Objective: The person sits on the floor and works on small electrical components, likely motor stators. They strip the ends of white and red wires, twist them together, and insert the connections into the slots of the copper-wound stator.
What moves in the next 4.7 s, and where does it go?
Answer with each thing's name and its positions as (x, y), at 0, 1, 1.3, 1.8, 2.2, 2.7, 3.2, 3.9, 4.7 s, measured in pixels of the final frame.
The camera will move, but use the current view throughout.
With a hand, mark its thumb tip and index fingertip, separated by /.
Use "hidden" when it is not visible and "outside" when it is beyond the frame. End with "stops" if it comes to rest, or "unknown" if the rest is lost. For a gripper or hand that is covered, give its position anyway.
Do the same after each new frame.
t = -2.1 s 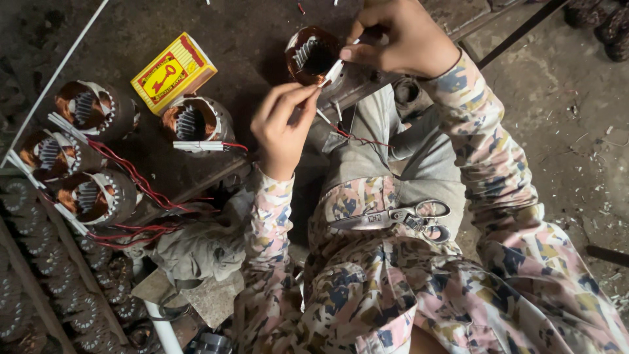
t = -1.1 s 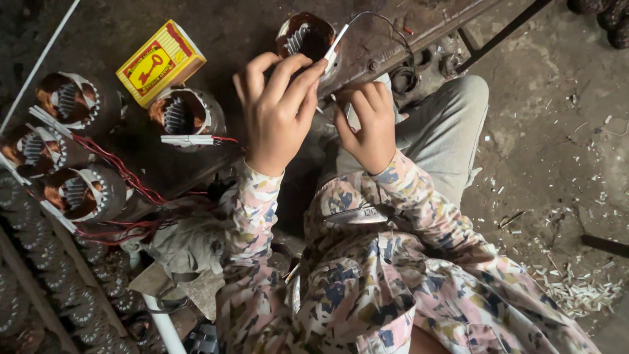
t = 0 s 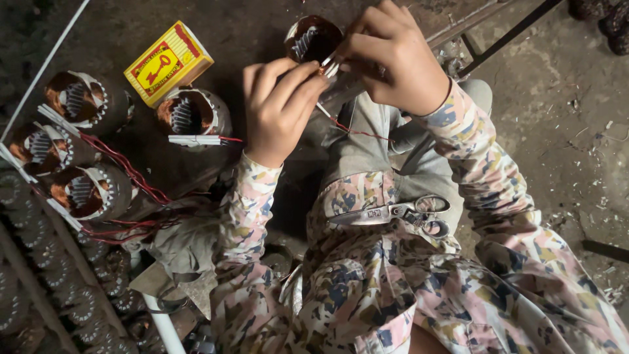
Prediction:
red wire with white sleeve: (336, 123) (336, 123) (336, 123) (336, 123) (336, 123) (336, 123) (342, 130) (356, 58) (346, 55)
black wire with white sleeve: (330, 62) (332, 67) (331, 69) hidden hidden hidden (349, 40) (350, 39) (340, 50)
black wire with white sleeve: (333, 70) (332, 72) (332, 72) (327, 76) (326, 75) (346, 47) (354, 45) (355, 43) (343, 52)
left hand: (321, 86)/(322, 73) (323, 84)/(320, 75) (316, 88)/(320, 75) (315, 82)/(312, 72) (310, 81)/(320, 62) (330, 73)/(323, 72) (330, 70)/(320, 71) stops
right hand: (354, 68)/(349, 59) (366, 71)/(343, 69) (360, 68)/(343, 68) (357, 71)/(343, 72) (355, 72)/(341, 71) (355, 65)/(353, 39) (329, 125)/(330, 104) (369, 55)/(367, 48) (356, 56)/(359, 38)

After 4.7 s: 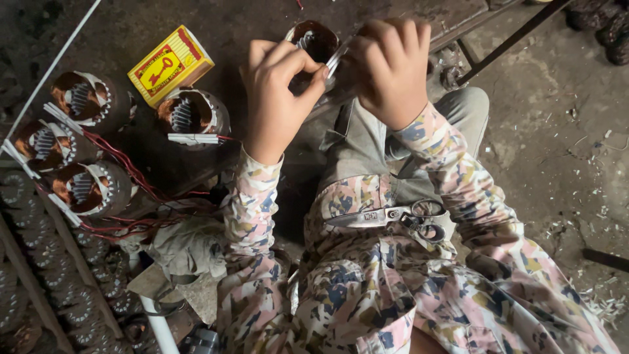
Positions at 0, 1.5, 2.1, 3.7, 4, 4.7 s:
red wire with white sleeve: (339, 59) hidden hidden (347, 74) (346, 74) hidden
black wire with white sleeve: (336, 55) hidden hidden (337, 69) (338, 68) hidden
black wire with white sleeve: (338, 57) hidden hidden (341, 72) (342, 70) hidden
left hand: (325, 72)/(313, 74) (331, 92)/(313, 59) (324, 82)/(318, 71) (319, 95)/(315, 87) (319, 94)/(315, 87) (286, 86)/(274, 67)
right hand: (352, 61)/(355, 44) (365, 75)/(339, 71) (349, 77)/(335, 75) unknown

